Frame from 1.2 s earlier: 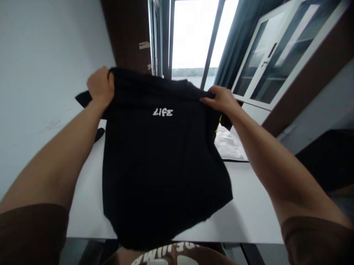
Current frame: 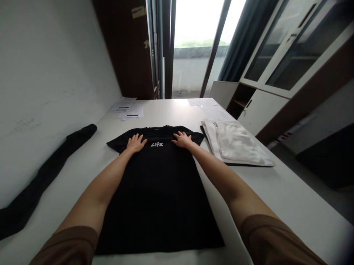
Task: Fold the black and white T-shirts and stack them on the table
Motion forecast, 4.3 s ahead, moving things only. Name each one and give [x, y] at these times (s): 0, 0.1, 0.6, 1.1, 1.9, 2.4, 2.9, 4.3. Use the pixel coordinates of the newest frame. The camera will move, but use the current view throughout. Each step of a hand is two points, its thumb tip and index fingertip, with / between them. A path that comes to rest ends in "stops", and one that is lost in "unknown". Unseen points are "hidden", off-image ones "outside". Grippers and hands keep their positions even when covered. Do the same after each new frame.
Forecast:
black T-shirt with white lettering: [158, 184] [156, 183] [157, 178] [156, 179] [155, 186] [154, 188] [154, 187] [156, 176]
left hand: [146, 139]/[142, 135] [145, 137]/[141, 134] [148, 132]/[142, 128] [152, 140]/[153, 140] [123, 149]/[121, 145] [115, 144]/[116, 141] [109, 142]/[109, 139] [130, 127]/[129, 125]
right hand: [172, 140]/[174, 134] [171, 140]/[173, 134] [175, 143]/[175, 137] [186, 146]/[187, 139] [192, 142]/[192, 139] [187, 144]/[185, 141] stops

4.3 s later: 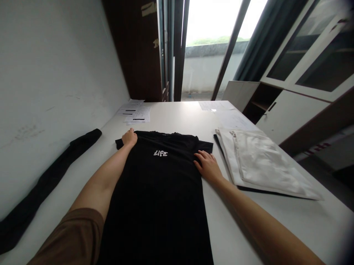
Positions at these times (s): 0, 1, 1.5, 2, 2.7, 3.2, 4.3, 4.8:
black T-shirt with white lettering: [159, 194] [159, 192] [160, 190] [159, 194] [157, 196] [155, 206] [159, 227] [159, 210]
left hand: [134, 133]/[133, 131] [180, 144]/[180, 139] [190, 141]/[189, 135] [154, 138]/[152, 135] [160, 151]/[160, 145] [162, 162]/[161, 153] outside [142, 159]/[138, 152]
right hand: [195, 160]/[194, 154] [201, 156]/[201, 158] [200, 157]/[200, 158] [202, 157]/[201, 158] [205, 153]/[207, 152] [203, 156]/[207, 150] [208, 157]/[208, 151] [189, 164]/[189, 155]

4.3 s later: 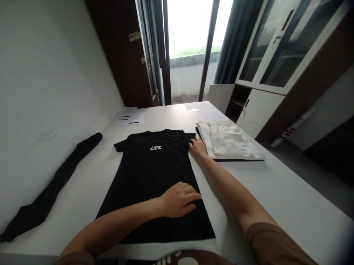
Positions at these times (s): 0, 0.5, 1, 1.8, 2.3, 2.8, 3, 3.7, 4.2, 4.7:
black T-shirt with white lettering: [155, 183] [156, 182] [157, 182] [158, 173] [156, 172] [157, 171] [157, 171] [157, 173] [156, 173] [158, 176]
left hand: [196, 206]/[201, 198] [140, 150]/[137, 146] [140, 147]/[136, 143] [141, 140]/[137, 137] [141, 140]/[138, 137] [161, 144]/[160, 138] [165, 142]/[165, 137] [147, 144]/[143, 139] [153, 151]/[150, 144] [158, 165]/[159, 154]
right hand: [191, 143]/[192, 139] [177, 149]/[177, 143] [176, 144]/[177, 139] [175, 136]/[175, 132] [179, 134]/[182, 132] [174, 139]/[174, 136] [169, 142]/[167, 137] [166, 145]/[167, 138] [162, 138]/[163, 133] [164, 136]/[166, 131]

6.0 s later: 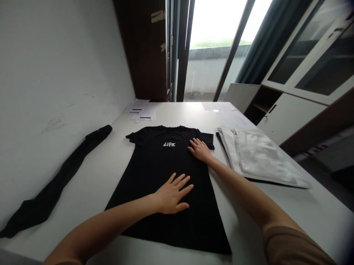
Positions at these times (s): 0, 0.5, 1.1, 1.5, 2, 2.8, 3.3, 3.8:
left hand: [190, 207]/[195, 187] [184, 164]/[184, 153] [163, 137]/[160, 133] [162, 137]/[159, 133] [160, 134]/[155, 130] [178, 158]/[178, 150] [213, 214]/[219, 195] [219, 242]/[229, 219]
right hand: [188, 147]/[189, 141] [193, 148]/[194, 141] [194, 148]/[195, 142] [194, 148]/[195, 142] [201, 146]/[202, 142] [211, 148]/[211, 147] [207, 150]/[205, 147] [209, 149]/[209, 149]

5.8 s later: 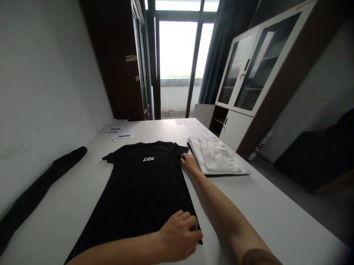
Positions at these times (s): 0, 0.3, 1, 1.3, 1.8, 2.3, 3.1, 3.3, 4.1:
left hand: [197, 245]/[198, 238] [192, 232]/[194, 227] [198, 245]/[201, 239] [203, 256]/[210, 240] [200, 258]/[208, 245] [200, 260]/[208, 238] [197, 251]/[197, 242] [198, 245]/[198, 241] [199, 252]/[200, 242]

